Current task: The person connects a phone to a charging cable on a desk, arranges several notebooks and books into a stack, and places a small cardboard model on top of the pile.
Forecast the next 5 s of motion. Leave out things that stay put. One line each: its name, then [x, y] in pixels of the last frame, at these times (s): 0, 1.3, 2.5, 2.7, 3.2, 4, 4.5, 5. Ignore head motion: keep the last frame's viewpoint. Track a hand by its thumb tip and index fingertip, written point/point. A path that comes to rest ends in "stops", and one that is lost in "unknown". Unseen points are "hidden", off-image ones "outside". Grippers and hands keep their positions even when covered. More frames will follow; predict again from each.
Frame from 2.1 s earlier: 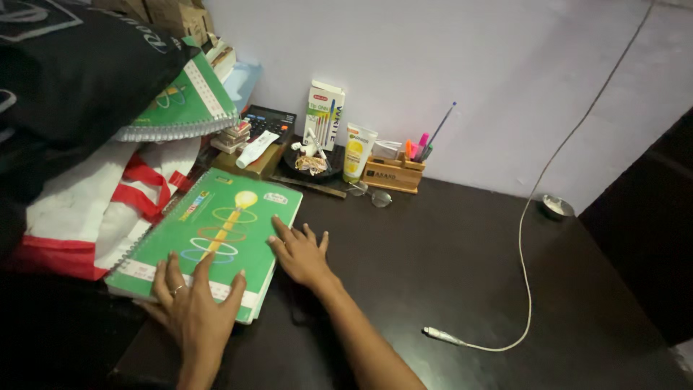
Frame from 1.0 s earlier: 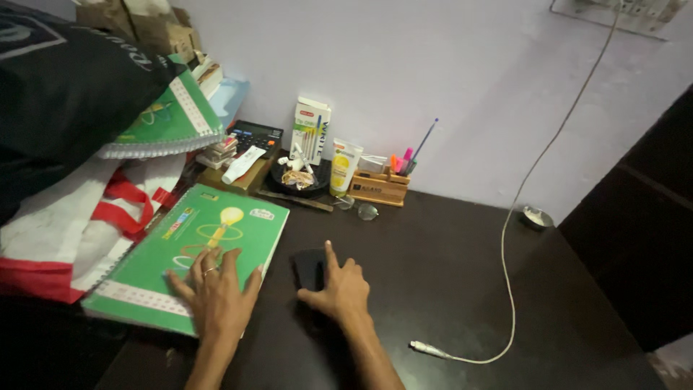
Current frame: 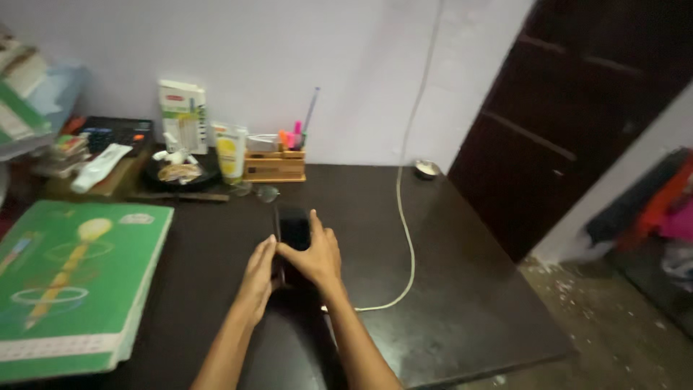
black smartphone: [292, 241] [294, 262] [284, 249] [284, 249] [287, 252] [288, 253] [286, 249] [291, 252]
white charging cable: [401, 211] [406, 209] [405, 209] [406, 212] [407, 211] [407, 212] [402, 211] [422, 184]
left hand: [271, 240]/[279, 236] [279, 254]/[287, 247] [271, 248]/[276, 239] [273, 249]/[276, 239] [276, 251]/[280, 241] stops
right hand: [277, 247]/[317, 211] [325, 291]/[333, 281] [326, 278]/[332, 274] [325, 274]/[330, 273] [324, 280]/[328, 280] [324, 279]/[336, 276] [325, 276]/[337, 277] [319, 275]/[347, 238]

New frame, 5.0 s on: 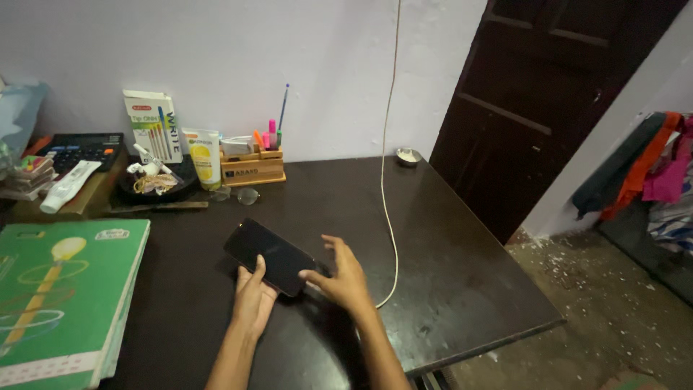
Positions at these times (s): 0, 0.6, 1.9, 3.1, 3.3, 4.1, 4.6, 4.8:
black smartphone: [271, 257] [271, 244] [310, 193] stops
left hand: [258, 256]/[260, 242] [243, 255]/[263, 244] [251, 259]/[270, 251] [243, 257]/[266, 247] [237, 260]/[262, 247] [239, 265]/[265, 253] [233, 263]/[259, 250] [222, 254]/[246, 239]
right hand: [301, 276]/[327, 236] [281, 285]/[300, 225] [303, 214]/[330, 184] [288, 222]/[293, 187] [269, 220]/[276, 189] [251, 207]/[252, 195] [256, 204]/[261, 197] [258, 203]/[263, 197]

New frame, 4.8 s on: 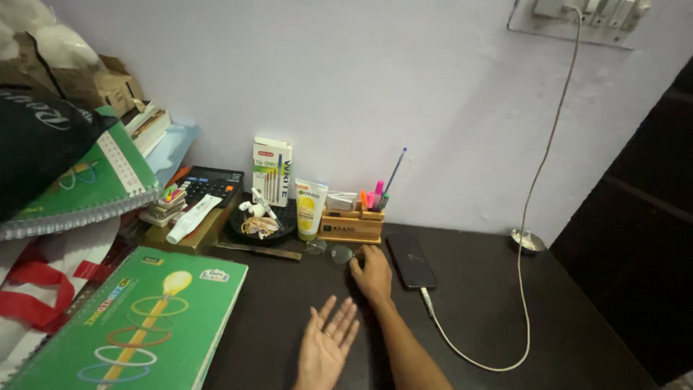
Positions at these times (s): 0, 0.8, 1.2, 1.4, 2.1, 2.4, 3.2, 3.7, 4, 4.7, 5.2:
wire-rimmed glasses: [329, 251] [334, 250] [332, 249] [328, 248] [317, 246] [304, 242] stops
wooden-handled knife: [259, 250] [259, 250] [259, 250] [259, 250] [259, 250] [259, 250] [257, 250] [262, 261] [313, 266] [366, 263] [380, 258]
left hand: [310, 311]/[335, 298] [315, 263]/[310, 252] [311, 260]/[309, 248] [307, 260]/[304, 245] [302, 270]/[306, 260] [293, 272]/[297, 263] [279, 271]/[275, 255] [276, 269]/[273, 257] [299, 260]/[295, 250] [348, 279]/[353, 263] [348, 278]/[344, 255]
right hand: [353, 260]/[359, 254] [361, 254]/[363, 252] [356, 252]/[361, 250] [353, 252]/[357, 249] [336, 265]/[334, 253] [324, 266]/[324, 251] [289, 268]/[294, 257] [293, 275]/[298, 264] [337, 267]/[337, 259] [371, 262]/[382, 253] [398, 257]/[409, 256]

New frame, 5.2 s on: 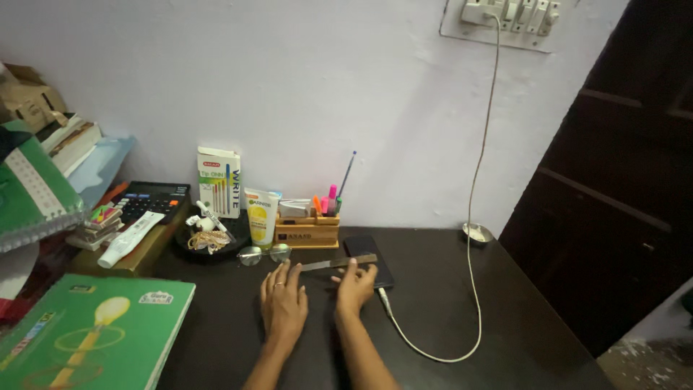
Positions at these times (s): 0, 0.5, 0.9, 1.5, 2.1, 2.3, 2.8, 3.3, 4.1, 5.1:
wooden-handled knife: [334, 263] [309, 255] [295, 257] stops
green spiral notebook: [87, 344] [87, 344] [87, 344] [87, 344] [72, 364] [82, 364] [72, 366] [77, 365] [84, 363] [85, 358]
left hand: [303, 287]/[297, 264] [275, 276]/[242, 261] [262, 275]/[233, 260] [188, 285]/[186, 267] [38, 355]/[3, 332] [39, 357]/[5, 332] [10, 384]/outside [5, 386]/outside outside outside
right hand: [353, 261]/[364, 259] [329, 255]/[335, 257] [317, 257]/[312, 264] [199, 311]/[210, 284] [128, 362]/[168, 306] [135, 355]/[160, 312] [135, 350]/[156, 311] [144, 348]/[166, 311] [142, 351]/[162, 316] outside

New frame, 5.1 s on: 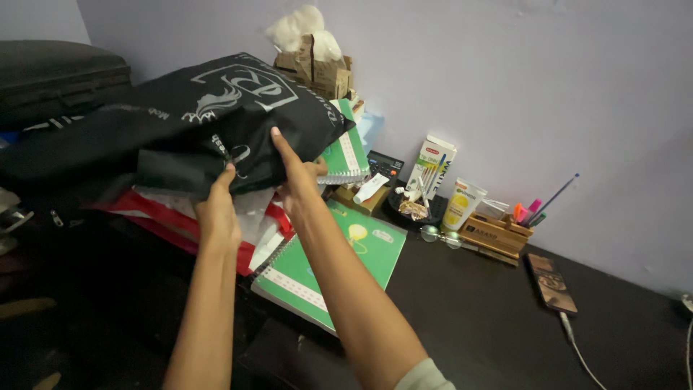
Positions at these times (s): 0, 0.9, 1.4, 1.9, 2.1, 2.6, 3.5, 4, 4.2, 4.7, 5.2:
green spiral notebook: [341, 152] [341, 152] [341, 152] [341, 152] [341, 152] [341, 152] [341, 152] [341, 152] [341, 152] [341, 152] [351, 273]
black printed bag: [211, 125] [179, 91] [55, 69] outside outside outside outside outside outside outside hidden
left hand: [232, 167]/[211, 157] [240, 131]/[210, 109] [121, 107]/[89, 81] outside outside outside outside outside outside outside [303, 278]/[285, 265]
right hand: [274, 136]/[321, 159] [279, 135]/[267, 128] [202, 118]/[173, 105] [82, 171]/[27, 158] outside outside outside outside outside outside [324, 314]/[333, 287]

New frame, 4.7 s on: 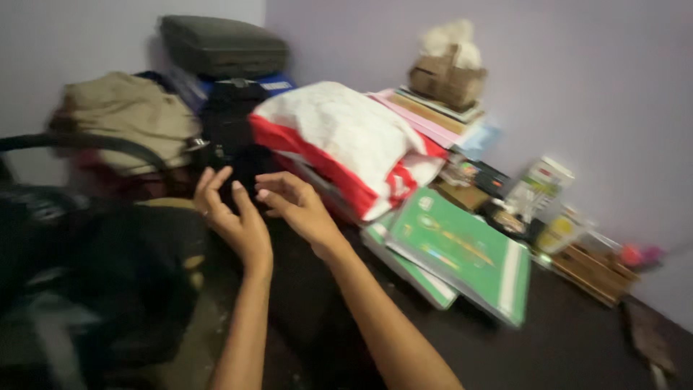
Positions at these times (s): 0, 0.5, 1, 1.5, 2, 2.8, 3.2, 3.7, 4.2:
green spiral notebook: [460, 251] [475, 258] [472, 260] [456, 250] [447, 247] [437, 229] [417, 242] [429, 252] [427, 253]
left hand: [236, 184]/[228, 173] [417, 249]/[404, 233] [413, 243]/[391, 222] [421, 235]/[420, 242] [418, 239]/[415, 233] [399, 216]/[402, 211] [385, 227]/[382, 220] [389, 206]/[355, 189] [354, 158]/[323, 154]
right hand: [263, 194]/[258, 181] [440, 278]/[451, 259] [433, 292]/[439, 256] [425, 265]/[429, 239] [466, 277]/[473, 266] [479, 271]/[499, 272] [428, 252]/[434, 233] [403, 299]/[413, 249] [409, 300]/[419, 253]

